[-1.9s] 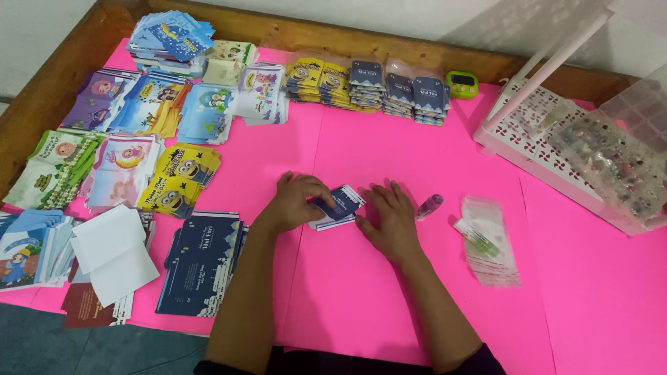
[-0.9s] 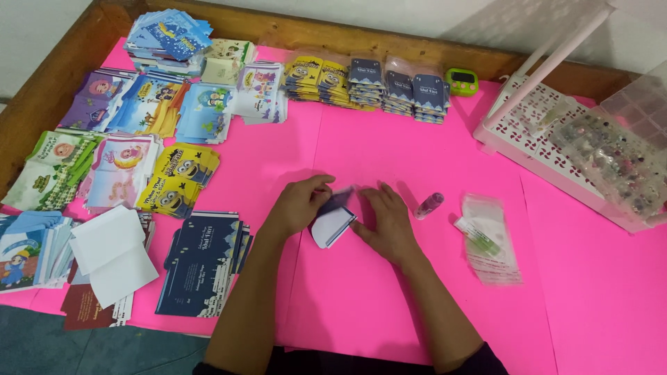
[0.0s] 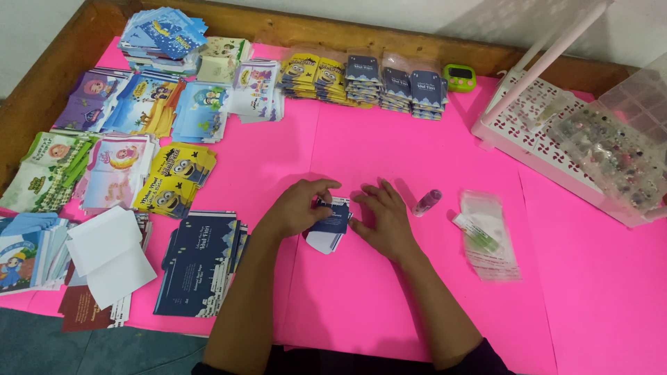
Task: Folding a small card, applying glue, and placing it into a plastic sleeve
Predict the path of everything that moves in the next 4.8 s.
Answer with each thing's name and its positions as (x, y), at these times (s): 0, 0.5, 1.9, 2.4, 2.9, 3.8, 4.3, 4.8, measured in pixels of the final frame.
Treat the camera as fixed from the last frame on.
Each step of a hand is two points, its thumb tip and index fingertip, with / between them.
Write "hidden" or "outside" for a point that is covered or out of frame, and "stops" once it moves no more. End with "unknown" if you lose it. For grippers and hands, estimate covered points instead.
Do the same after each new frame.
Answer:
stack of small navy card envelopes: (328, 223) (327, 230) (339, 219) (340, 224) (353, 190) (374, 194) (371, 192) (368, 193)
left hand: (328, 214)/(339, 187) (333, 208)/(347, 189) (348, 199)/(350, 194) (353, 210)/(349, 202) (331, 176)/(331, 172) (357, 214)/(359, 203) (358, 206)/(356, 203) (352, 197)/(352, 192)
right hand: (349, 222)/(353, 199) (351, 223)/(355, 198) (352, 213)/(348, 206) (356, 214)/(351, 210) (354, 218)/(374, 170) (383, 189)/(377, 185) (385, 196)/(381, 186) (360, 198)/(362, 189)

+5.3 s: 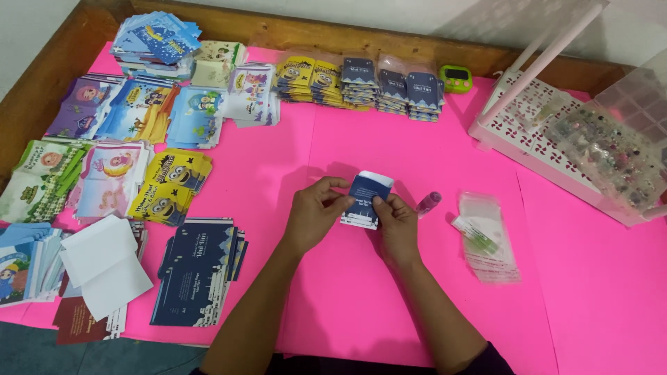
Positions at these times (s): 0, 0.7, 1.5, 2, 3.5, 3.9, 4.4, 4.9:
stack of small navy card envelopes: (367, 200) (374, 198) (356, 179) (358, 186) (353, 208) stops
left hand: (350, 201)/(349, 187) (345, 203)/(349, 197) (340, 199)/(339, 199) (349, 208)/(348, 209) (330, 217)/(331, 222) (330, 217)/(331, 222) (331, 218)/(330, 225) (332, 219)/(328, 203)
right hand: (370, 194)/(367, 197) (359, 205)/(371, 191) (363, 207)/(376, 186) (377, 203)/(380, 200) (367, 219)/(365, 210) (366, 227)/(366, 207) (366, 228)/(366, 205) (367, 227)/(372, 201)

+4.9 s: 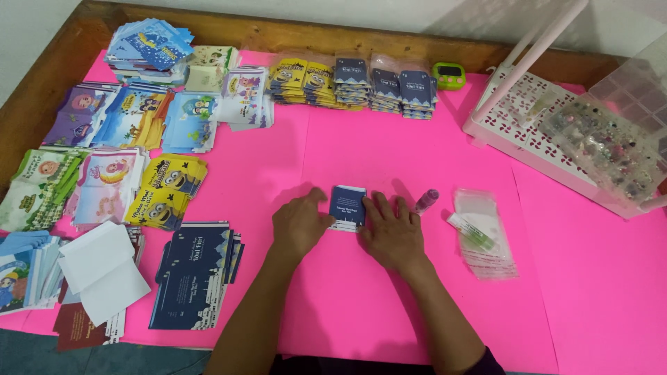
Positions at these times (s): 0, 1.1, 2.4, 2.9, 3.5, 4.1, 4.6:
left hand: (327, 219)/(323, 204) (354, 221)/(339, 193) (351, 224)/(337, 190) (357, 214)/(351, 198) (338, 209)/(337, 195) (340, 215)/(343, 202) (349, 222)/(346, 195)
right hand: (362, 227)/(367, 201) (365, 227)/(366, 201) (360, 232)/(369, 199) (366, 207)/(371, 184) (371, 206)/(369, 198) (383, 210)/(381, 205) (371, 222)/(370, 206)

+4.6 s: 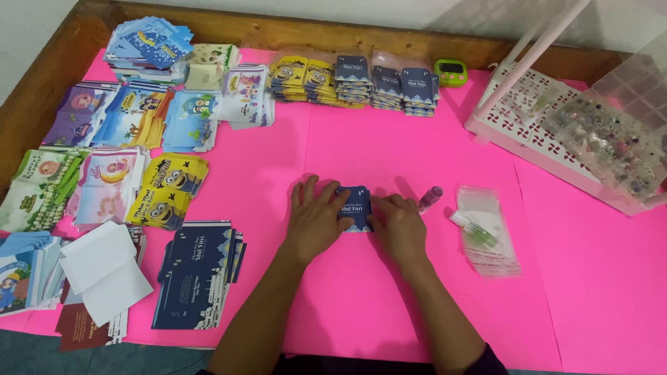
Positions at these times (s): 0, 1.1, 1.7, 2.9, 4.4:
stack of small navy card envelopes: (353, 209) (352, 208) (353, 208) (352, 211) (340, 238)
clear plastic sleeve: hidden hidden hidden (488, 208) (380, 221)
left hand: (350, 219)/(347, 193) (336, 195)/(335, 173) (345, 226)/(341, 185) (347, 212)/(336, 183) (350, 236)/(344, 231)
right hand: (372, 219)/(371, 203) (369, 223)/(362, 213) (365, 224)/(363, 212) (517, 198)/(521, 196) (366, 214)/(408, 196)

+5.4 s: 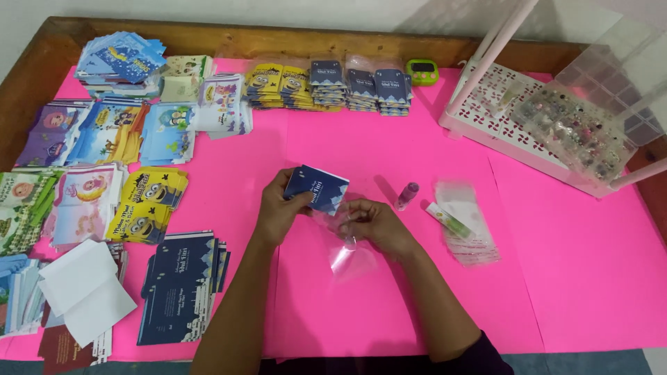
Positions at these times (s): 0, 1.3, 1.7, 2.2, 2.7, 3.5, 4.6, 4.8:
stack of small navy card envelopes: (317, 190) (318, 196) (313, 192) (310, 189) (330, 197) (308, 185) (307, 189) (311, 190)
clear plastic sleeve: (349, 242) (359, 238) (354, 243) (343, 242) (339, 237) (353, 211) (349, 227) (350, 229)
left hand: (310, 195)/(304, 172) (313, 205)/(310, 173) (308, 202)/(301, 167) (307, 201)/(318, 186) (332, 204)/(334, 201) (300, 190)/(294, 166) (304, 193)/(292, 160) (307, 194)/(296, 159)
right hand: (340, 230)/(339, 209) (347, 218)/(348, 212) (349, 217)/(346, 212) (345, 219)/(346, 192) (373, 186)/(339, 196) (340, 214)/(341, 210) (340, 221)/(342, 216) (337, 227)/(344, 221)

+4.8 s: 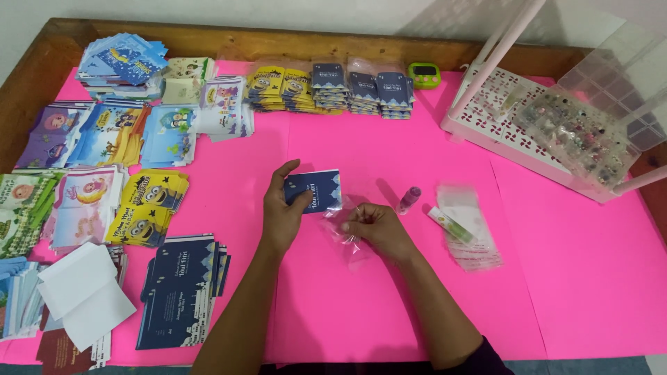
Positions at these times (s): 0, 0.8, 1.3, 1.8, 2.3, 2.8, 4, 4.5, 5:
stack of small navy card envelopes: (313, 192) (326, 205) (324, 209) (327, 211) (329, 214) (326, 218) (337, 211) (343, 214) (352, 226)
clear plastic sleeve: (351, 231) (354, 236) (367, 229) (368, 227) (367, 232) (363, 235) (355, 234) (350, 238) (356, 239)
left hand: (309, 196)/(298, 161) (321, 210)/(321, 176) (319, 210)/(325, 185) (320, 215)/(328, 192) (320, 216)/(331, 195) (319, 217)/(328, 203) (326, 203)/(326, 184) (322, 201)/(325, 190) (338, 215)/(339, 200)
right hand: (339, 229)/(346, 222) (345, 226)/(348, 217) (359, 211)/(356, 211) (357, 211)/(353, 212) (355, 217)/(352, 212) (355, 218)/(353, 212) (353, 215)/(350, 207) (338, 237)/(339, 225) (338, 233)/(341, 218)

